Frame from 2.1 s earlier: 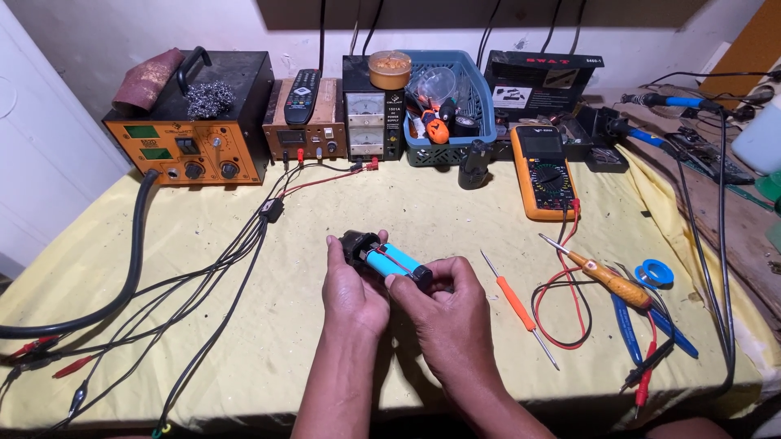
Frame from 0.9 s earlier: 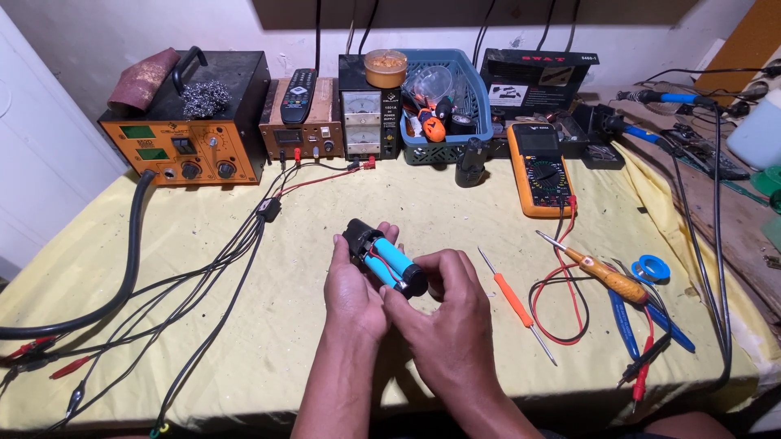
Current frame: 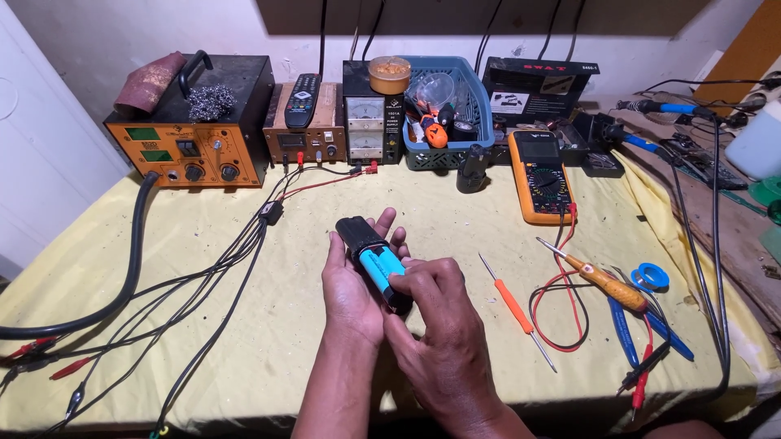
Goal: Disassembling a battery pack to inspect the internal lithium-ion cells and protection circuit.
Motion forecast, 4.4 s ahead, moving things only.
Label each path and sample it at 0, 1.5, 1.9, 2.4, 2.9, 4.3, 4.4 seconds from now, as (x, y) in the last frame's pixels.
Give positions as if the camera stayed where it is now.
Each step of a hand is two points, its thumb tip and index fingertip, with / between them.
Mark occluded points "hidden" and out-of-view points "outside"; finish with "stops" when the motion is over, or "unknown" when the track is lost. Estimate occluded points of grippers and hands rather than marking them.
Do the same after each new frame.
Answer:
blue lithium-ion cell pack with circuit board: (386, 274) (413, 271) (429, 262) (440, 262) (428, 260) (398, 296) (398, 297)
black plastic battery housing: (358, 235) (346, 255) (343, 261) (353, 263) stops
black battery end cap with label: hidden hidden hidden hidden (455, 273) (442, 282) (446, 281)
left hand: (330, 232)/(375, 216) (354, 235)/(353, 247) (368, 267)/(347, 249) (377, 274)/(354, 245) (426, 272)/(420, 261) (415, 305)/(400, 276) (415, 306)/(399, 279)
right hand: (398, 310)/(391, 280) (407, 295)/(430, 271) (452, 272)/(452, 275) (464, 274)/(460, 274) (451, 279)/(439, 276) (443, 290)/(442, 275) (443, 287)/(453, 256)

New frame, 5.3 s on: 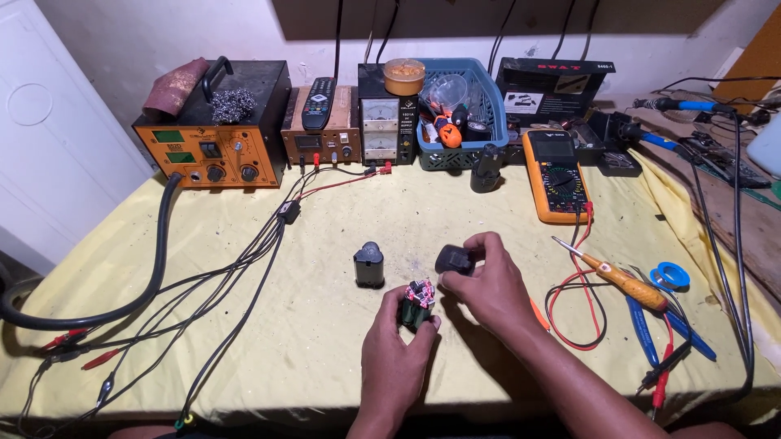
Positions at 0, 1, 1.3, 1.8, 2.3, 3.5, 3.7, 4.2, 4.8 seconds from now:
black battery end cap with label: (454, 261) (469, 253) (469, 250) (465, 256) (466, 250) (454, 180) (448, 181) (442, 188) (440, 187)
right hand: (444, 278)/(466, 251) (454, 262)/(477, 237) (456, 265)/(477, 224) (468, 274)/(464, 228) (449, 261)/(477, 244) (439, 192)/(460, 167) (432, 191)/(454, 168) (431, 203)/(448, 176) (377, 232)/(377, 219)

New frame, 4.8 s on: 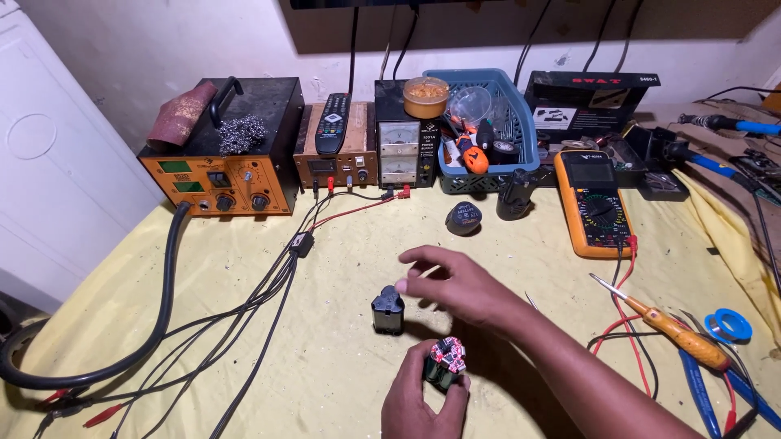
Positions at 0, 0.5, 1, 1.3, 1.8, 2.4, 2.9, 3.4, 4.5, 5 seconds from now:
blue lithium-ion cell pack with circuit board: (444, 363) (442, 368) (444, 365) (446, 364) (446, 364) (442, 363) (441, 364) (442, 343) (445, 328) (445, 329)
black plastic battery housing: (388, 311) (392, 309) (444, 213) (439, 211) (435, 215) stops
left hand: (461, 381)/(448, 351) (461, 382)/(441, 353) (457, 385)/(447, 352) (460, 384)/(448, 351) (459, 383)/(447, 351) (459, 382)/(448, 351) (458, 384)/(446, 348) (464, 365)/(453, 329) (461, 348)/(446, 302) (458, 350)/(448, 308)
right hand: (397, 285)/(395, 262) (397, 322)/(390, 291) (422, 220)/(451, 208) (419, 217)/(446, 205) (417, 226)/(446, 209) (474, 300)/(474, 293) (470, 356)/(465, 337) (467, 355)/(466, 339) (472, 361)/(466, 344) (473, 359)/(468, 343)

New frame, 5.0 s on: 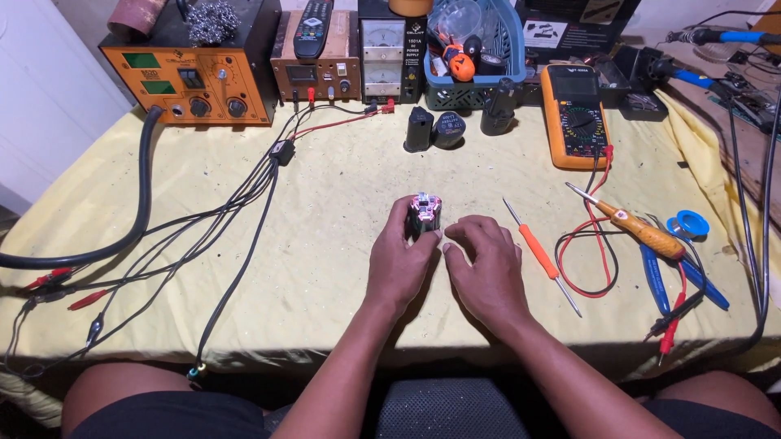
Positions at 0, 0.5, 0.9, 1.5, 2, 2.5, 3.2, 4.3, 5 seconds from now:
blue lithium-ion cell pack with circuit board: (423, 215) (409, 199) (412, 203) (411, 207) (415, 210) (410, 210) (412, 209) (416, 211) (427, 221)
left hand: (435, 231)/(427, 197) (402, 194)/(412, 192) (402, 188)/(391, 197) (414, 201)/(400, 203) (408, 198)/(400, 195) (404, 195)/(401, 195) (406, 198)/(395, 199) (427, 216)/(396, 188) (438, 239)/(410, 186)
right hand: (450, 247)/(446, 236) (449, 246)/(445, 235) (450, 245)/(445, 235) (454, 246)/(445, 231) (455, 247)/(446, 233) (454, 247)/(445, 233) (424, 230)/(444, 209) (446, 232)/(444, 207) (451, 239)/(456, 213)

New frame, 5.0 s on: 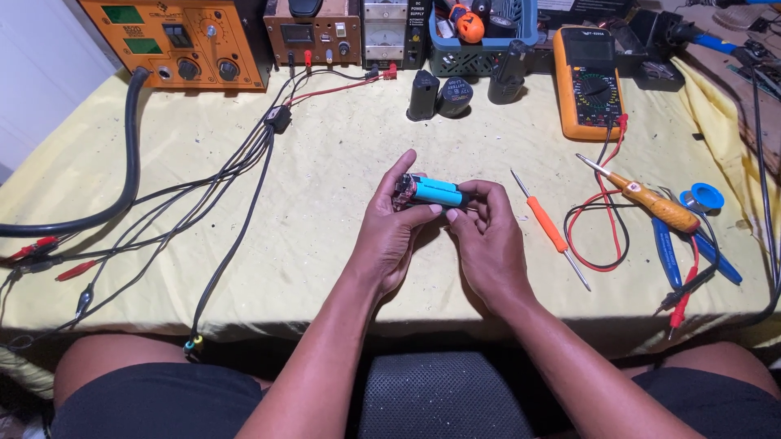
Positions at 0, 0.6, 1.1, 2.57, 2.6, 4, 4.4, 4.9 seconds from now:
left hand: (442, 211)/(413, 155) (442, 213)/(426, 171) (446, 193)/(424, 164) (440, 190)/(428, 177) (440, 190)/(428, 177) (432, 193)/(418, 174) (442, 190)/(420, 173) (443, 195)/(419, 175)
right hand: (456, 212)/(462, 184) (463, 219)/(475, 193) (455, 206)/(447, 198) (480, 190)/(448, 209) (480, 191)/(448, 209) (476, 192)/(448, 214) (473, 194)/(447, 213) (473, 197)/(445, 208)

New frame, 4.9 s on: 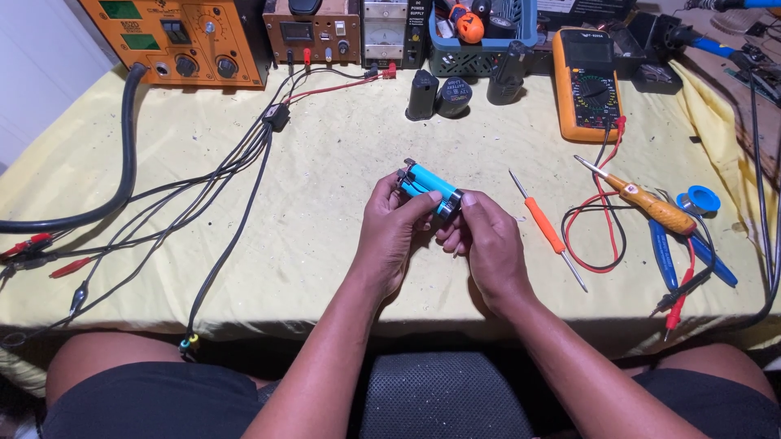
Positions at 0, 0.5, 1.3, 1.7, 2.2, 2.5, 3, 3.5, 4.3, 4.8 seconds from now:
blue lithium-ion cell pack with circuit board: (430, 189) (427, 189) (424, 186) (428, 189) (435, 187) (448, 185) (460, 183) (465, 175) (435, 195) (437, 201)
left hand: (441, 195)/(417, 174) (428, 184)/(415, 175) (424, 182)/(408, 176) (441, 191)/(406, 175) (439, 196)/(409, 169) (444, 196)/(420, 164) (449, 195)/(431, 159) (483, 198)/(458, 147) (442, 219)/(419, 173) (441, 224)/(433, 177)
right hand: (470, 197)/(442, 208) (464, 210)/(441, 196) (457, 211)/(452, 182) (470, 202)/(456, 178) (469, 205)/(458, 180) (477, 205)/(459, 183) (487, 205)/(474, 181) (473, 210)/(452, 189) (463, 218)/(448, 198) (460, 214)/(438, 200)

